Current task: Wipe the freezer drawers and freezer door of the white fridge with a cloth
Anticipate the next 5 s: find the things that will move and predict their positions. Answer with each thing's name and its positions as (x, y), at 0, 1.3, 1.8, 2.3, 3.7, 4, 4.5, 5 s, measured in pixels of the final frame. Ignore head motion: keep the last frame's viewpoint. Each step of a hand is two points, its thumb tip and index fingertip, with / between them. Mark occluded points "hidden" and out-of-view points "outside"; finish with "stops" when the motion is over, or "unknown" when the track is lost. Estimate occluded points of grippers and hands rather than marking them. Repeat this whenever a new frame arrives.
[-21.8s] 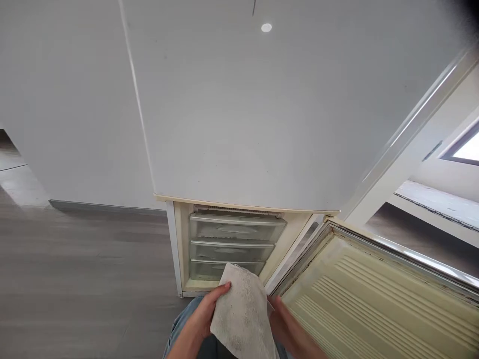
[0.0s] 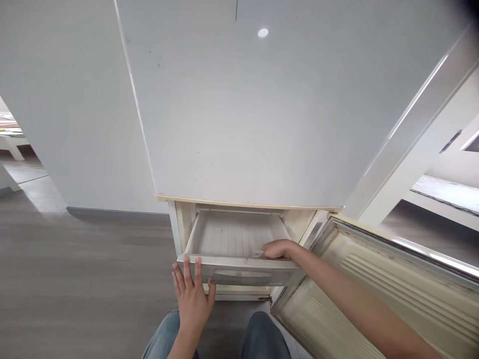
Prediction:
white cleaning cloth: (260, 255) (259, 250) (198, 237) (187, 272) (308, 296) (308, 293) stops
left hand: (210, 278)/(199, 260) (210, 274)/(174, 260) (204, 275)/(175, 262) unknown
right hand: (262, 264)/(264, 264) (266, 257)/(266, 258) (201, 233)/(198, 236) (206, 275)/(198, 272) (315, 304)/(306, 298) (309, 298)/(310, 294) (313, 295)/(312, 289) (311, 295)/(312, 289)

